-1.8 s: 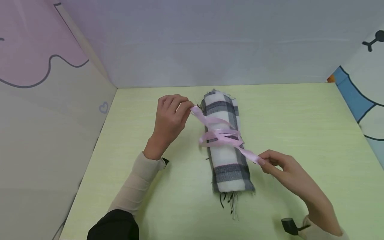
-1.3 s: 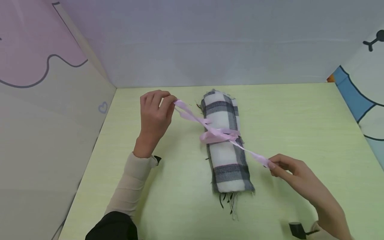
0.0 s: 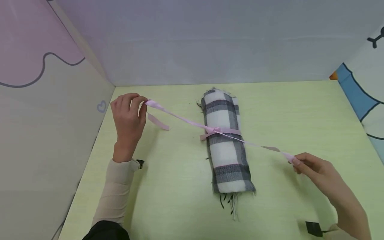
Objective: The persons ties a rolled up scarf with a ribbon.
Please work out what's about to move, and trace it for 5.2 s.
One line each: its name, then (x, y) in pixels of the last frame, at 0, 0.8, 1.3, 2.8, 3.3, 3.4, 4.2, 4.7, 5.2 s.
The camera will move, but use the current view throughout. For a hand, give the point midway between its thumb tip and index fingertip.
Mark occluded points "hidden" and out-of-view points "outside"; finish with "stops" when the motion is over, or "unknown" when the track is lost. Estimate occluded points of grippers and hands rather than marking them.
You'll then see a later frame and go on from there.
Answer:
left hand: (143, 100) (131, 103) (128, 110) (103, 134) (103, 139) (103, 140) (114, 148) (120, 146) (132, 137)
right hand: (292, 162) (317, 159) (325, 152) (342, 118) (343, 119) (344, 118) (326, 125) (310, 127) (293, 123)

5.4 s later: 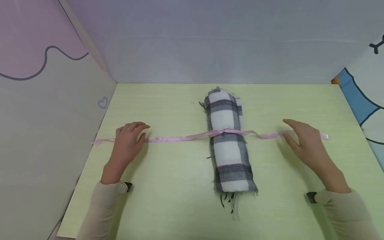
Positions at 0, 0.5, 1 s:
left hand: (145, 131) (181, 129) (217, 129)
right hand: (283, 128) (253, 129) (229, 131)

